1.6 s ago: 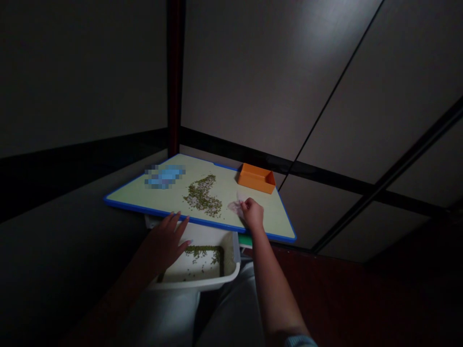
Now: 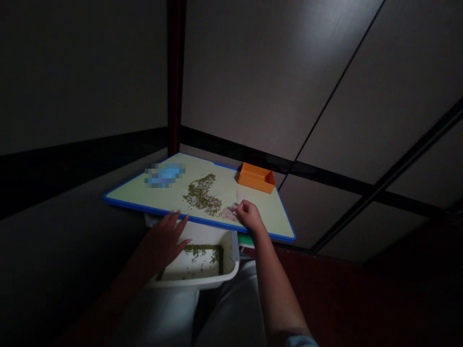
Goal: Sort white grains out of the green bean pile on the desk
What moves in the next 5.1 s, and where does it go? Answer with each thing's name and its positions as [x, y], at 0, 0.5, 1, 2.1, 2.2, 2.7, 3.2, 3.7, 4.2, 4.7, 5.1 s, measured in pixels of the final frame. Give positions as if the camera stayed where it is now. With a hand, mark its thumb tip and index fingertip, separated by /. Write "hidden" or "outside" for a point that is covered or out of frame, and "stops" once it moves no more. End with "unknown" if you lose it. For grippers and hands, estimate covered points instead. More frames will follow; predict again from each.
clear pink plastic triangle ruler: [233, 210] [234, 208] [242, 202] [242, 199] [242, 199] [241, 197] [237, 197] [227, 199] [228, 206] [229, 195] [225, 199]
right hand: [235, 207]/[240, 212] [237, 204]/[242, 211] [248, 200]/[248, 204] [246, 197]/[250, 198] [246, 197]/[250, 197] [245, 195]/[247, 197] [244, 194]/[244, 197] [232, 197]/[232, 199] [234, 200]/[235, 204] [234, 190]/[234, 193] [232, 195]/[231, 199]

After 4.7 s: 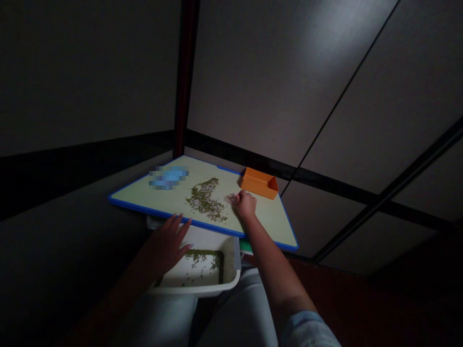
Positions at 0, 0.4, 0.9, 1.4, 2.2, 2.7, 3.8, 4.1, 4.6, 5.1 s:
clear pink plastic triangle ruler: [231, 200] [228, 204] [234, 210] [238, 210] stops
right hand: [237, 195]/[237, 198] [235, 200]/[234, 204] [240, 206]/[240, 210] [245, 207]/[246, 213] stops

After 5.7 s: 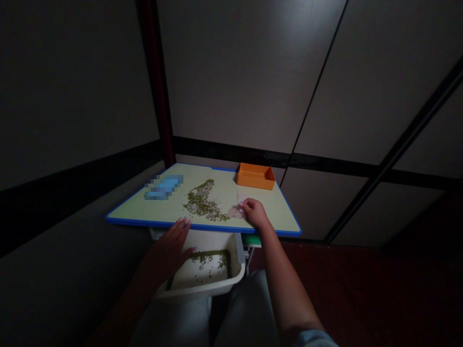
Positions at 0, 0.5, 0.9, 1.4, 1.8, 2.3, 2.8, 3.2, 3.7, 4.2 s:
left hand: [192, 246]/[190, 225] [192, 245]/[190, 221] [193, 241]/[188, 218] [198, 250]/[185, 247] [194, 246]/[195, 223] [190, 249]/[195, 225] [190, 249]/[195, 226] [190, 247]/[191, 226] [190, 242]/[186, 226] [191, 244]/[184, 226]

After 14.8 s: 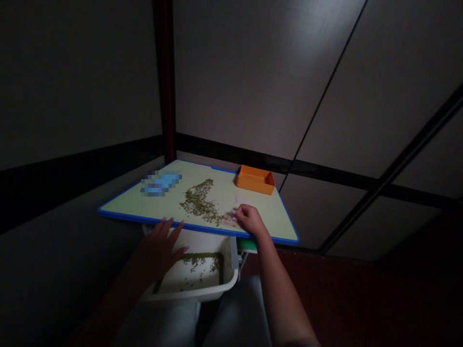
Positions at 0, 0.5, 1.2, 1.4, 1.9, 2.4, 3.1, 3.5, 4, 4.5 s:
right hand: [233, 212]/[238, 218] [233, 210]/[238, 215] [233, 212]/[238, 218] [234, 212]/[238, 218] [234, 212]/[238, 218] [234, 210]/[240, 217] [233, 211]/[239, 218] [239, 207]/[241, 214] [241, 207]/[244, 213] [237, 209]/[241, 215]

